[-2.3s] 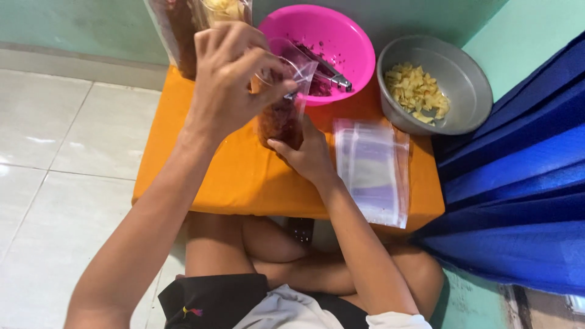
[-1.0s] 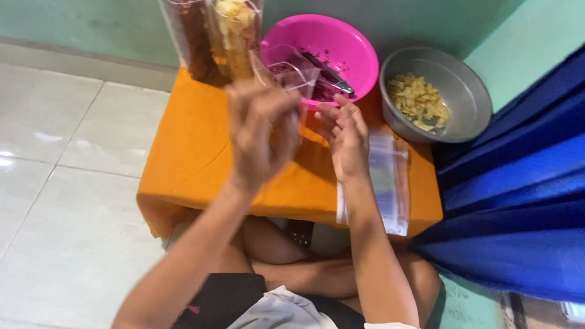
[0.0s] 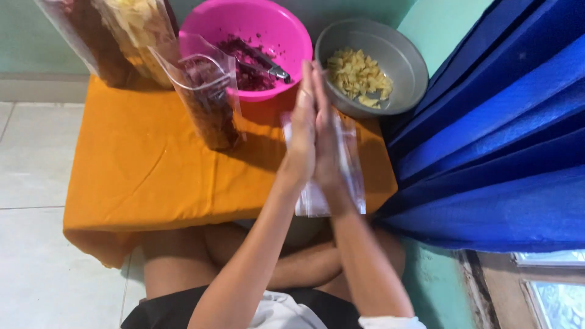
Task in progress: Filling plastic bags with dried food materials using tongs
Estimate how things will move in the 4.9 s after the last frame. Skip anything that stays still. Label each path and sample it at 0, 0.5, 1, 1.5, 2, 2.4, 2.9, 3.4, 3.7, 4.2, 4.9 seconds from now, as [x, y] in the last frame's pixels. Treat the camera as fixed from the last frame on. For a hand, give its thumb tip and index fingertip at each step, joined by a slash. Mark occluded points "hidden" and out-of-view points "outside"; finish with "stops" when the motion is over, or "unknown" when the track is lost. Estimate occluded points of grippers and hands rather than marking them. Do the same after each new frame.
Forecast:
left hand: [300, 98]/[302, 64] [290, 127]/[312, 108] [320, 175]/[290, 140] [319, 217]/[308, 157] [309, 189]/[287, 124] [258, 123]/[262, 80] [303, 107]/[281, 80] [287, 112]/[285, 76] [281, 114]/[283, 82] [284, 123]/[283, 90] [230, 130]/[162, 104]
right hand: [314, 101]/[331, 72] [313, 133]/[313, 102] [323, 141]/[337, 119] [302, 116]/[308, 96] [302, 106]/[295, 92] [251, 126]/[234, 88] [280, 126]/[269, 96] [366, 142]/[358, 116] [358, 131]/[351, 106] [330, 92]/[324, 69] [301, 118]/[290, 136]

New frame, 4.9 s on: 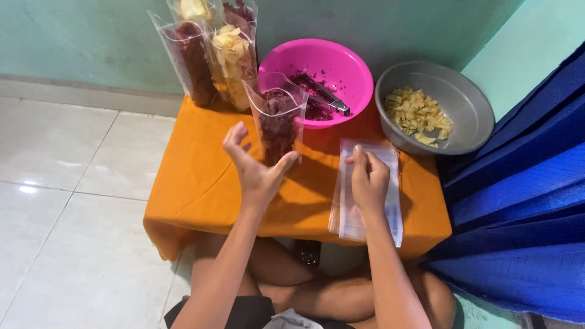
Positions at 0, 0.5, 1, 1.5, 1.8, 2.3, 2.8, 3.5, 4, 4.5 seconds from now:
clear plastic bag of purple chips: [276, 119] [290, 121] [283, 118] [254, 99] [263, 102] [265, 100] [261, 102] [253, 95] [259, 103] [273, 102]
metal tongs: [324, 94] [324, 94] [324, 94] [324, 94] [319, 96] [336, 99] [315, 93] [315, 103] [311, 95] [350, 55]
left hand: [294, 156]/[242, 129] [305, 150]/[272, 119] [295, 143]/[267, 106] [273, 110]/[238, 74] [279, 119]/[252, 82] [279, 118]/[251, 77] [276, 117]/[250, 81] [256, 108]/[231, 70] [260, 113]/[240, 78] [270, 116]/[254, 84]
right hand: [358, 152]/[346, 167] [348, 158]/[340, 169] [338, 161]/[330, 163] [348, 115]/[345, 109] [323, 108]/[329, 86] [353, 97]/[356, 103] [330, 95]/[333, 102] [338, 101]/[343, 118] [322, 101]/[318, 105] [382, 68]/[375, 71]

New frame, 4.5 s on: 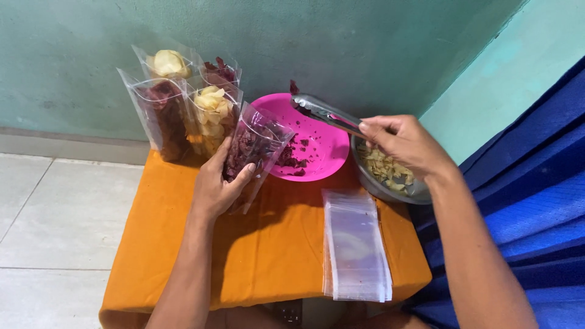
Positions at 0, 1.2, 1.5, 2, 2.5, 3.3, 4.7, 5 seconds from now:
clear plastic bag of purple chips: [253, 155] [253, 156] [246, 154] [241, 153] [248, 155] [252, 154] [245, 157] [248, 157]
metal tongs: [334, 116] [313, 124] [328, 118] [303, 149] [306, 145] [310, 123] [309, 148] [323, 117]
left hand: [251, 170]/[232, 136] [254, 170]/[238, 135] [245, 165]/[229, 129] [239, 164]/[221, 128] [245, 168]/[230, 135] stops
right hand: [364, 129]/[355, 129] [348, 134]/[341, 126] [348, 134]/[349, 121] [311, 159]/[319, 143] [315, 158]/[320, 155] [335, 142]/[329, 135] [320, 159]/[322, 161] [348, 137]/[344, 135]

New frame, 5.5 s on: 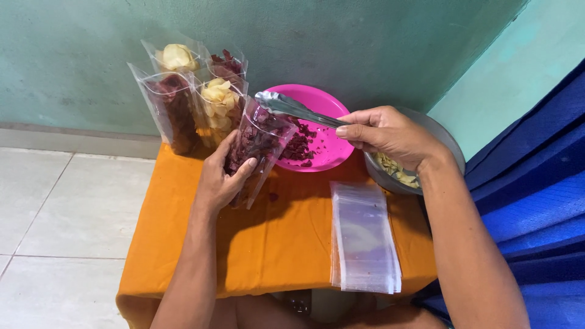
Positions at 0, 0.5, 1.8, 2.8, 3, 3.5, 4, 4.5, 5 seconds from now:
clear plastic bag of purple chips: [257, 149] [248, 146] [255, 152] [244, 157] [241, 154] [242, 154] [242, 155] [243, 154] [258, 158]
metal tongs: [307, 113] [315, 142] [304, 139] [327, 135] [340, 143] [325, 132] [303, 139] [308, 138] [325, 114]
left hand: [257, 161]/[242, 129] [247, 160]/[229, 126] [255, 172]/[238, 137] [243, 166]/[231, 134] [240, 162]/[229, 132] [239, 161]/[229, 132] [240, 161]/[228, 132] [241, 163]/[229, 133] [255, 164]/[243, 135]
right hand: [336, 134]/[331, 132] [318, 158]/[331, 144] [293, 172]/[292, 173] [331, 142]/[342, 142] [350, 151]/[353, 148] [333, 152]/[337, 142] [314, 156]/[323, 147] [318, 154]/[320, 149] [349, 139]/[344, 133]

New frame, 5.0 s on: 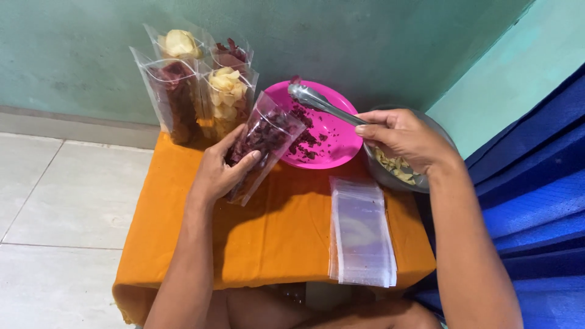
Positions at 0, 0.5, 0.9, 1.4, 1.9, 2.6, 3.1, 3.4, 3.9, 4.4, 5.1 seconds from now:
clear plastic bag of purple chips: [261, 149] [264, 143] [261, 142] [252, 141] [251, 140] [256, 141] [259, 141] [262, 141] [256, 138] [253, 139] [251, 138]
metal tongs: [331, 108] [320, 110] [319, 105] [317, 132] [305, 127] [331, 104] [321, 105] [315, 111] [340, 131] [313, 133] [307, 134]
left hand: [259, 155]/[247, 125] [261, 159]/[247, 123] [260, 159]/[245, 122] [253, 152]/[237, 120] [254, 152]/[238, 119] [256, 153]/[243, 121] [257, 156]/[244, 123] [261, 158]/[248, 123] [255, 152]/[240, 121] [252, 151]/[237, 120] [251, 151]/[235, 121]
right hand: [356, 133]/[349, 127] [358, 138]/[348, 124] [356, 130]/[345, 121] [319, 146]/[333, 144] [309, 148]/[321, 144] [357, 130]/[356, 124] [355, 132]/[347, 124] [351, 132]/[341, 124] [346, 142]/[349, 136] [318, 151]/[327, 143] [313, 151]/[324, 145]

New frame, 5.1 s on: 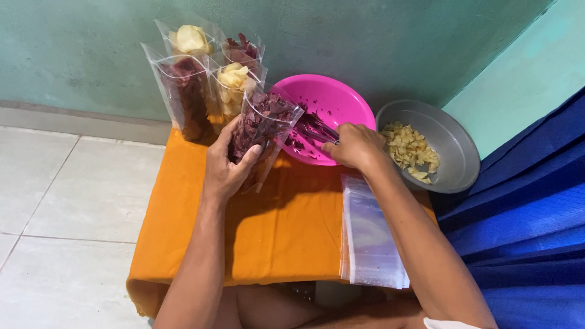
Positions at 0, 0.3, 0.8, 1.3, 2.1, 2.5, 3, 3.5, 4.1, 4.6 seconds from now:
clear plastic bag of purple chips: [261, 135] [262, 136] [266, 135] [266, 135] [255, 136] [236, 139] [219, 138] [220, 132] [227, 132] [198, 132]
metal tongs: [318, 131] [316, 128] [332, 124] [326, 106] [338, 142] [321, 139] stops
left hand: [261, 148]/[245, 118] [261, 149]/[246, 117] [265, 149]/[249, 118] [261, 149]/[249, 118] [267, 158]/[236, 134] [253, 163]/[227, 144] [228, 179]/[209, 146] [224, 168]/[207, 133] [220, 167]/[203, 132] [202, 167]/[180, 132]
right hand: [325, 148]/[335, 143] [323, 146]/[333, 140] [350, 141]/[348, 138] [359, 128]/[347, 122] [343, 157]/[356, 147] [355, 157]/[366, 144] [261, 188]/[261, 167] [245, 167]/[246, 155] [244, 165]/[242, 161] [239, 177]/[235, 156]

